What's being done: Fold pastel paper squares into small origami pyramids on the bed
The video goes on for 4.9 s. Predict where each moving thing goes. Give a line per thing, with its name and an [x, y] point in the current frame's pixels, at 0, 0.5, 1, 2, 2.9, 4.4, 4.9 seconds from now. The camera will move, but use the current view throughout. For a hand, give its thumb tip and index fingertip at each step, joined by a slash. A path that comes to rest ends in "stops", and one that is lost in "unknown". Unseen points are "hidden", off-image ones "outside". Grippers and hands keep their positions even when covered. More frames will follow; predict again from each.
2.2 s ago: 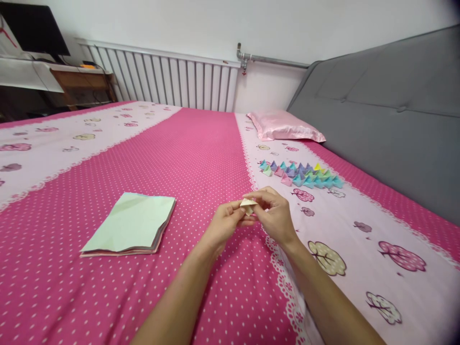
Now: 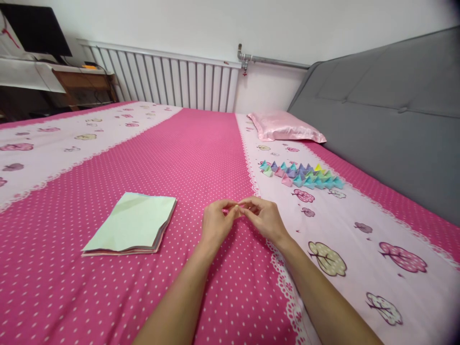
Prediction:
pale yellow origami piece: [238, 208] [237, 213] [236, 213] [234, 222] [231, 223] [231, 222] [236, 210]
left hand: [239, 208]/[240, 207] [235, 213]/[238, 213] [235, 214]/[238, 212] [223, 218]/[228, 219] [225, 226]/[228, 230] [224, 222]/[229, 221] [233, 208]/[231, 198]
right hand: [242, 209]/[238, 205] [242, 212]/[236, 211] [241, 215]/[237, 215] [240, 227]/[240, 227] [237, 217]/[240, 230] [233, 224]/[232, 228] [237, 211]/[235, 213]

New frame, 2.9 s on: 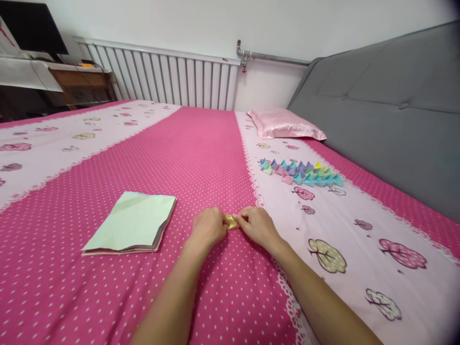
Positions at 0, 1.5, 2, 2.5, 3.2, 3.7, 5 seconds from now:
pale yellow origami piece: [231, 221] [231, 221] [236, 208] [235, 196] [238, 199] [236, 198] [235, 195]
left hand: [225, 224]/[228, 228] [224, 220]/[228, 220] [233, 206]/[230, 196] [241, 195]/[237, 187] [247, 199]/[245, 189] [240, 197]/[241, 191] [239, 195]/[241, 189]
right hand: [237, 215]/[240, 228] [233, 222]/[232, 226] [237, 209]/[235, 212] [244, 201]/[238, 199] [247, 201]/[241, 200] [245, 203]/[245, 196] [244, 202]/[241, 196]

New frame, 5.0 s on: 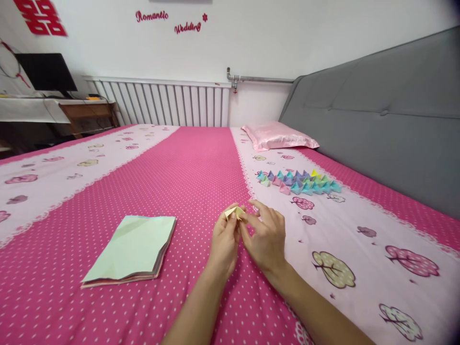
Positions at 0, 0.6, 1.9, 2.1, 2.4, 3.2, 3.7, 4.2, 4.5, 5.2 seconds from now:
pale yellow origami piece: [234, 212] [236, 214] [235, 216] [235, 216] [235, 214] [238, 217] [238, 216] [235, 217] [240, 217] [240, 219]
left hand: [238, 212]/[239, 205] [241, 212]/[243, 205] [242, 214]/[244, 207] [241, 213]/[245, 208] [240, 213]/[246, 209] [245, 215]/[249, 218] [240, 214]/[241, 209] [233, 213]/[233, 207] [243, 214]/[243, 209] [239, 214]/[240, 211]

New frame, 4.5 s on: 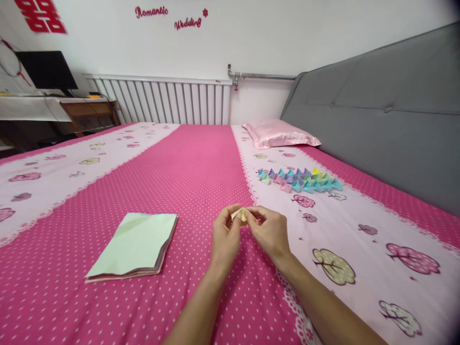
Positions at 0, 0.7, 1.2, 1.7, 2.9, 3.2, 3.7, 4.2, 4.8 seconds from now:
pale yellow origami piece: [240, 215] [241, 216] [231, 219] [227, 219] [228, 220] [230, 220] [228, 216] [255, 199] [275, 186]
left hand: [244, 212]/[243, 206] [239, 212]/[240, 208] [225, 209]/[232, 210] [215, 205]/[228, 207] [224, 212]/[230, 209] [230, 212]/[232, 208] [221, 203]/[229, 205] [220, 204]/[227, 208] [220, 206]/[227, 210]
right hand: [247, 212]/[242, 210] [249, 215]/[241, 206] [242, 223]/[232, 210] [236, 227]/[230, 218] [235, 227]/[232, 223] [236, 226]/[232, 223] [239, 224]/[234, 223] [263, 206]/[259, 206] [280, 188]/[279, 188]

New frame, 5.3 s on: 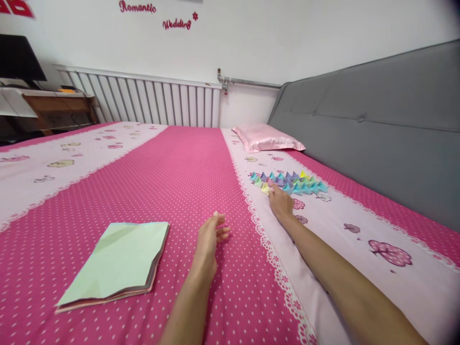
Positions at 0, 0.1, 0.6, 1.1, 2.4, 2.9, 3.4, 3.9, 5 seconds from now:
pale green paper square: [119, 261] [119, 261] [119, 261] [119, 261] [119, 261] [119, 261] [119, 261] [130, 262] [233, 313]
left hand: [217, 212]/[225, 217] [217, 212]/[225, 217] [246, 245]/[238, 230] outside/[251, 336] unknown
right hand: [272, 192]/[272, 186] [273, 195]/[278, 186] [321, 257]/[328, 243] [412, 344]/[416, 318] outside outside outside outside outside

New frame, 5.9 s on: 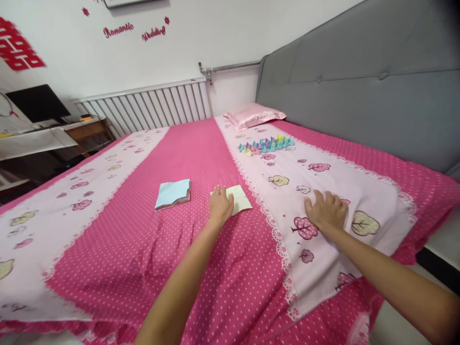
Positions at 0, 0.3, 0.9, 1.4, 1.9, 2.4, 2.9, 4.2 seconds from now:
left hand: [231, 197]/[225, 190] [238, 204]/[224, 195] [241, 215]/[220, 202] [236, 217]/[221, 201] [241, 212]/[221, 200] [243, 211]/[222, 199] [242, 214]/[221, 202] [203, 220]/[192, 209]
right hand: [308, 199]/[317, 192] [309, 199]/[317, 192] [308, 199]/[316, 193] [206, 205]/[210, 189] [243, 198]/[244, 189] [343, 191]/[347, 184] [356, 181]/[369, 171] [229, 204]/[229, 197]

